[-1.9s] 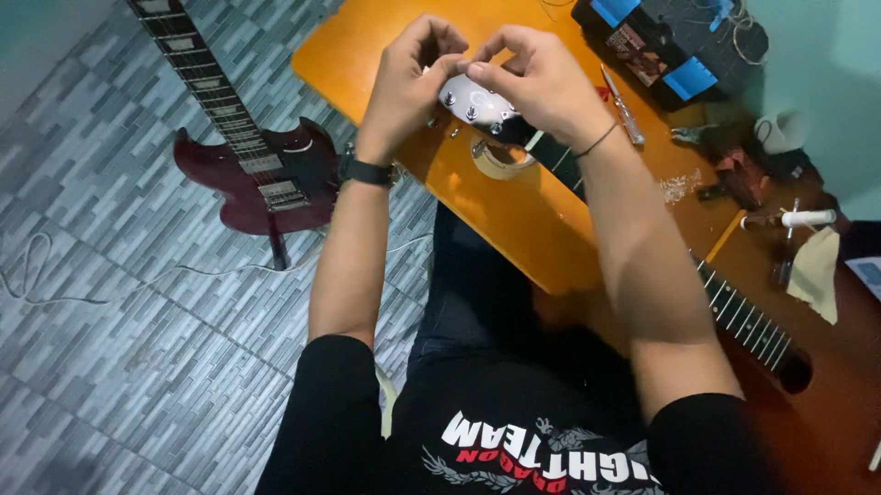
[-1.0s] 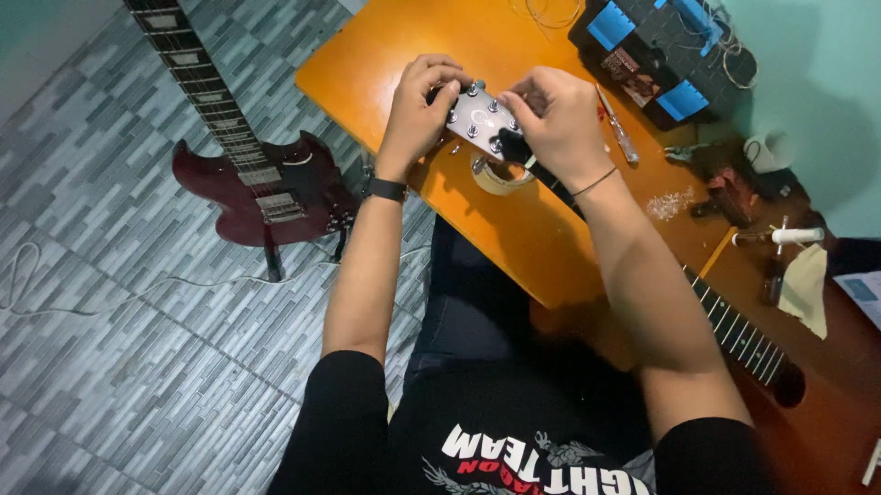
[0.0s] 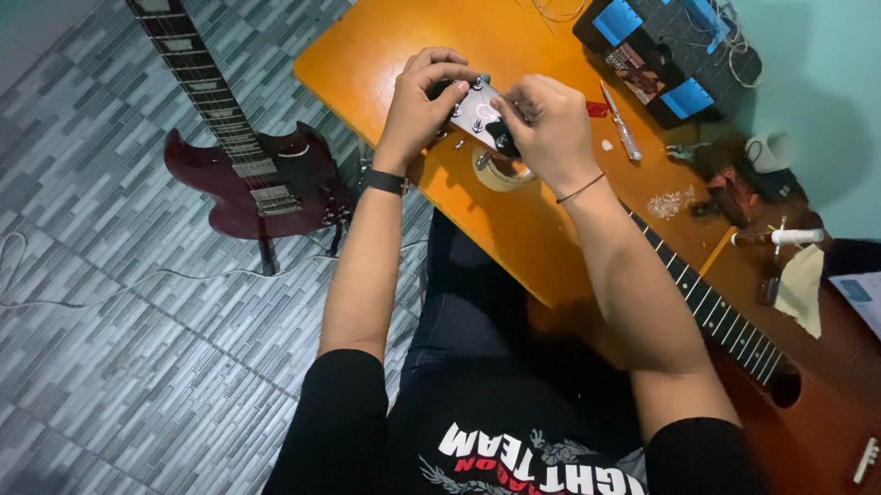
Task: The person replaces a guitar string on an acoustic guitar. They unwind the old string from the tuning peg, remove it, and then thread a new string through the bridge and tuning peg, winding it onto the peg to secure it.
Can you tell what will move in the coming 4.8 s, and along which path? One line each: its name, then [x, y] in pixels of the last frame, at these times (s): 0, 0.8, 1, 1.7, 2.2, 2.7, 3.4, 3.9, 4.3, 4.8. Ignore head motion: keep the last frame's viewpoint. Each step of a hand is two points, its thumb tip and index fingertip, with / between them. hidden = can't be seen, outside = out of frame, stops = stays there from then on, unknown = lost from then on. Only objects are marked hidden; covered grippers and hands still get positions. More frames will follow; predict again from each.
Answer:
thin metal guitar string: [491, 96] [494, 95] [496, 93] [496, 82] [487, 76] [487, 78] [489, 78] [490, 79] [489, 78] [595, 171]
left hand: [465, 84]/[477, 78] [472, 84]/[475, 78] [480, 87]/[485, 78] [499, 81]/[494, 81] [464, 65]/[475, 66] [471, 79]/[478, 76] [474, 79]/[479, 77] stops
right hand: [491, 100]/[511, 109] [501, 103]/[514, 111] [501, 99]/[512, 105] [503, 86]/[509, 88] [519, 108]/[513, 107] [506, 103]/[509, 98] [506, 102]/[511, 103] [507, 106]/[511, 104] [502, 102]/[507, 97] [497, 96]/[500, 86]

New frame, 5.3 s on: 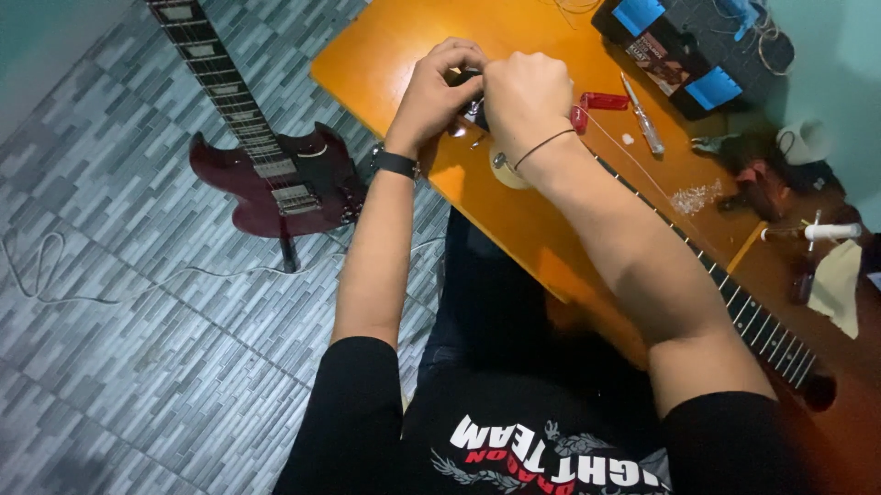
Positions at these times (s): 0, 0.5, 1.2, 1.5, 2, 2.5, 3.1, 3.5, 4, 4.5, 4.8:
thin metal guitar string: [622, 148] [701, 232] [600, 155] [560, 124] [496, 75] [504, 85] [498, 69] [489, 65] [587, 150] [610, 170] [610, 173]
left hand: [488, 78]/[490, 76] [492, 75]/[492, 75] [492, 76]/[494, 77] [492, 75]/[492, 77] [478, 63]/[476, 70] [467, 47]/[465, 50] [473, 43]/[473, 47] [475, 41]/[469, 48] [497, 58]/[489, 55] [498, 57]/[491, 66] [498, 57]/[492, 66]
right hand: [508, 86]/[505, 95] [529, 90]/[519, 85] [519, 91]/[515, 82] [524, 77]/[522, 82] [508, 87]/[518, 81] [532, 115]/[519, 98] [497, 86]/[517, 74] [494, 74]/[497, 67] [487, 50]/[487, 48] [551, 94]/[563, 85] [565, 115]/[565, 115]

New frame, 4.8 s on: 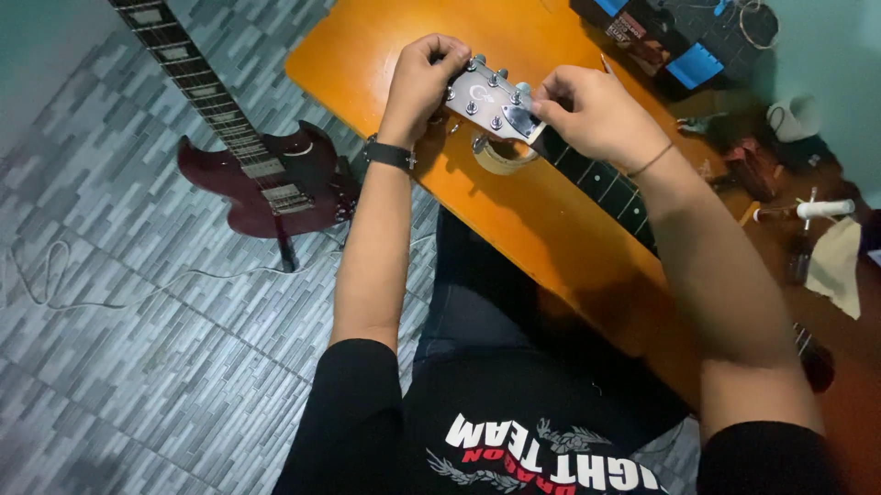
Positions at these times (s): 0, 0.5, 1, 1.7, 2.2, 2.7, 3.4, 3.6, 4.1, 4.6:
red plastic string winder: [558, 94] [558, 94] [558, 94] [558, 94] [558, 94] [571, 90] [507, 10] [486, 20] [495, 13] [477, 22]
left hand: [468, 50]/[463, 59] [468, 50]/[463, 59] [466, 50]/[464, 60] [467, 49]/[457, 60] [466, 41]/[460, 51] [463, 42]/[461, 50] [457, 34]/[449, 45] [455, 35]/[448, 44] [454, 28]/[446, 41] [453, 27]/[445, 40]
right hand: [535, 106]/[536, 105] [535, 94]/[538, 100] [536, 107]/[513, 93] [502, 102]/[495, 76] [520, 37]/[512, 19] [568, 104]/[567, 70] [506, 28]/[499, 28] [488, 45]/[479, 44] [501, 45]/[494, 51] [477, 39]/[472, 33]

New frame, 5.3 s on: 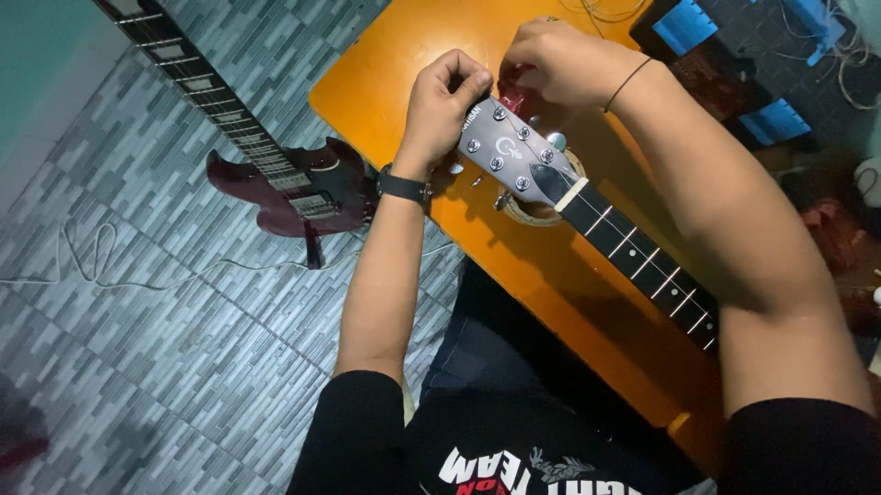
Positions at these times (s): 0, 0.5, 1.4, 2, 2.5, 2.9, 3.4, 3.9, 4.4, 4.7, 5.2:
red plastic string winder: [512, 88] [529, 83] [530, 85] [507, 77] [517, 106] [508, 96] [520, 100] [500, 76] [521, 95] [500, 79] [514, 98]
left hand: [488, 72]/[480, 86] [488, 70]/[477, 84] [486, 71]/[476, 83] [490, 65]/[476, 77] [495, 66]/[480, 74] [518, 68]/[501, 73] [474, 78]/[474, 89] [483, 102]/[482, 95] [480, 107]/[490, 100] [487, 111]/[490, 103] [496, 118]/[491, 109]
right hand: [520, 78]/[510, 76] [537, 85]/[521, 77] [540, 93]/[527, 82] [511, 71]/[504, 57] [547, 117]/[533, 115] [519, 73]/[519, 71] [539, 107]/[530, 102] [511, 69]/[499, 60] [531, 94]/[523, 97] [511, 69]/[498, 59] [543, 89]/[531, 92]

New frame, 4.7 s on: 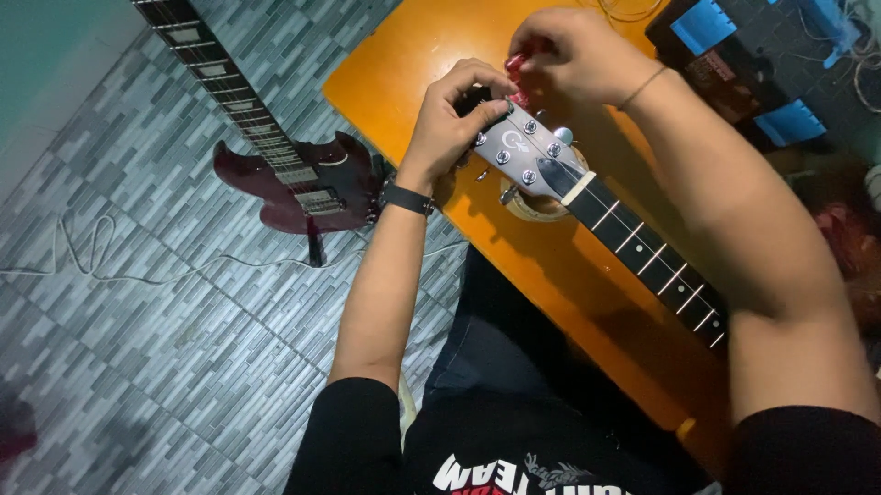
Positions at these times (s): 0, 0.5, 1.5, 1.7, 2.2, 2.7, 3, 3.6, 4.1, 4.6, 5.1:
red plastic string winder: [518, 74] [529, 95] [516, 77] [538, 82] [511, 78] [536, 94] [523, 89] [538, 94] [520, 80] [538, 90] [509, 76]
left hand: [508, 103]/[511, 95] [517, 110]/[511, 101] [510, 95]/[505, 94] [506, 92]/[499, 91] [503, 87]/[499, 86] [497, 85]/[494, 86] [497, 85]/[493, 85] [494, 83]/[492, 85] stops
right hand: [529, 65]/[516, 54] [558, 86]/[546, 89] [520, 61]/[513, 56] [547, 85]/[536, 75] [524, 60]/[504, 54] [560, 94]/[546, 87] [534, 88]/[525, 86] [560, 101]/[552, 87] [531, 70]/[521, 70] [552, 92]/[545, 75] [522, 60]/[508, 57]

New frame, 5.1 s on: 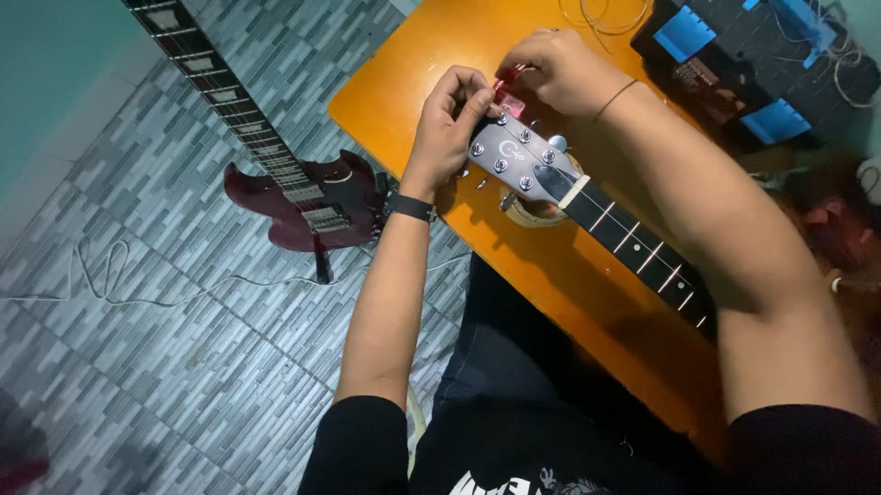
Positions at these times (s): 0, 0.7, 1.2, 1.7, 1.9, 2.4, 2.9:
red plastic string winder: [508, 91] [536, 99] [630, 188] [644, 196] [646, 192] [654, 180] [664, 140]
thin metal guitar string: [628, 234] [633, 239] [641, 245] [654, 254] [653, 252] [660, 257] [660, 258]
right hand: [519, 75]/[506, 73] [566, 101]/[547, 85] [617, 217]/[624, 195] [629, 225]/[635, 209] [634, 222]/[636, 207] [634, 218]/[642, 200] [668, 130]/[666, 148]

